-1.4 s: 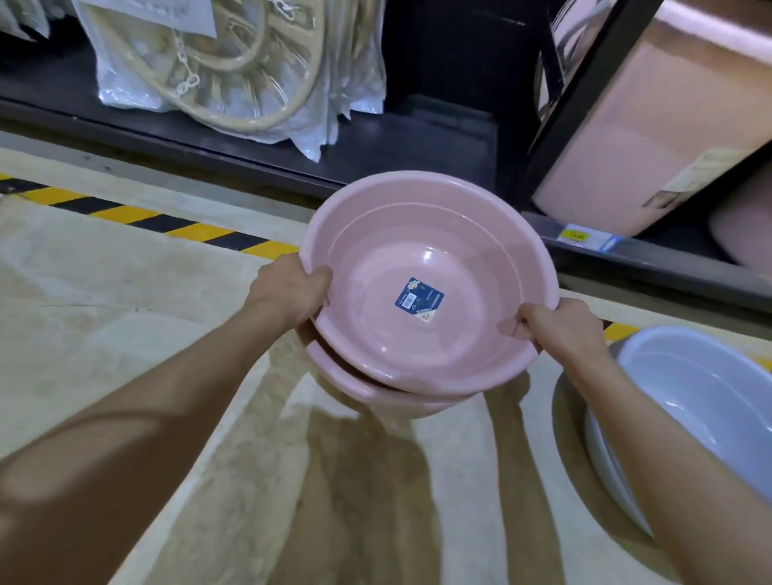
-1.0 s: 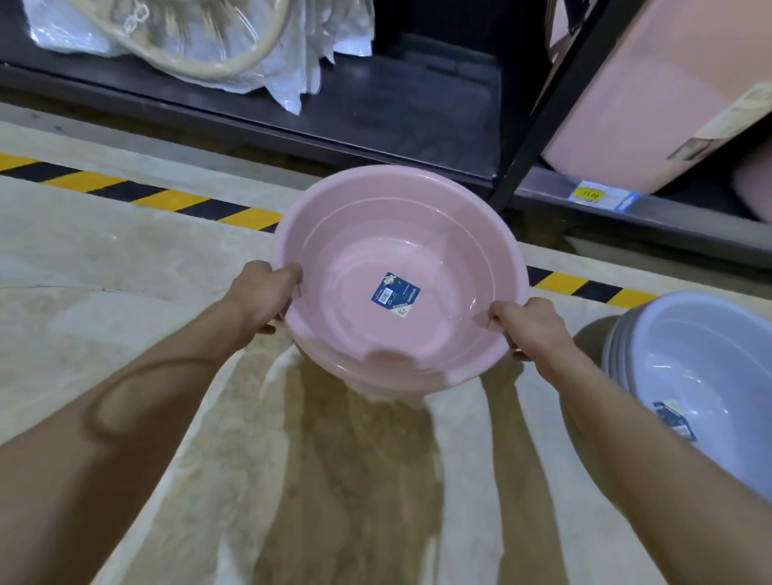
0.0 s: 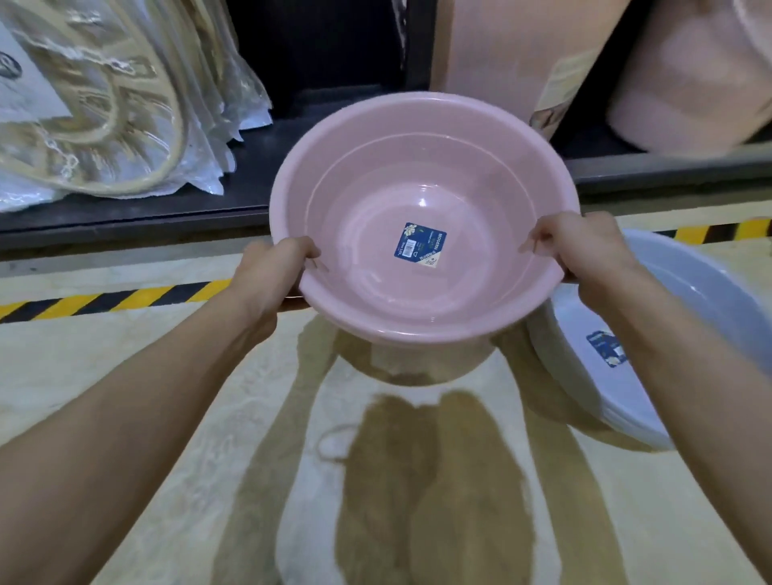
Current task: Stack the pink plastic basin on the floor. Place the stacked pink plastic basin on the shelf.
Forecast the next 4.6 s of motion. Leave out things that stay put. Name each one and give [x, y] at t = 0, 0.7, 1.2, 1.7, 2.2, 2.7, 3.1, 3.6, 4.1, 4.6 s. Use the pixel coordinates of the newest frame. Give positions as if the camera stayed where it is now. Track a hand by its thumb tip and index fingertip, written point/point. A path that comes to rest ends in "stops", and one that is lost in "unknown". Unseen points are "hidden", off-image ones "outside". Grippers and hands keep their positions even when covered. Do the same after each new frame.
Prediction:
pink plastic basin with blue label: [423, 220] [734, 303] [681, 322] [672, 327] [673, 327] [675, 318] [746, 243] hidden hidden hidden
stack of light blue plastic basins: [651, 338] [651, 338] [651, 338] hidden hidden hidden [666, 330] hidden hidden hidden
left hand: [312, 252]/[312, 252] [595, 285]/[565, 299] [560, 294]/[524, 299] [569, 312]/[542, 325] [575, 346]/[552, 348] [568, 334]/[546, 339] [630, 258]/[583, 270] unknown
right hand: [534, 234]/[540, 234] outside outside [744, 397]/[736, 403] [723, 414]/[690, 415] [734, 405]/[717, 404] outside unknown

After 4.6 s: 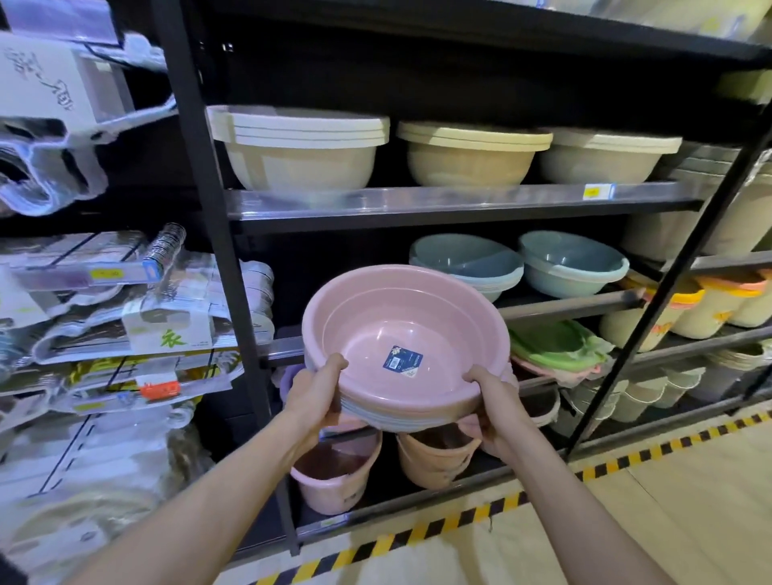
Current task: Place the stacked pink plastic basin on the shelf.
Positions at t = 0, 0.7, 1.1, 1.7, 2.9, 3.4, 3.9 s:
pink plastic basin with blue label: [407, 341] [358, 287] [350, 273] [340, 282] [340, 277] stops
pink plastic basin: [407, 368] [360, 307] [352, 288] hidden hidden hidden hidden
stack of light blue plastic basins: [404, 404] [360, 335] [356, 310] [346, 308] [346, 304] stops
left hand: [342, 362]/[341, 381] [315, 303]/[317, 319] [312, 277]/[312, 297] [302, 290]/[299, 307] [322, 305]/[292, 299] [322, 305]/[291, 305] [322, 317]/[282, 300]
right hand: [463, 374]/[471, 369] [403, 307]/[405, 319] [392, 280]/[388, 291] [380, 283]/[377, 296] [370, 304]/[386, 299] [373, 298]/[388, 300] [380, 305]/[397, 285]

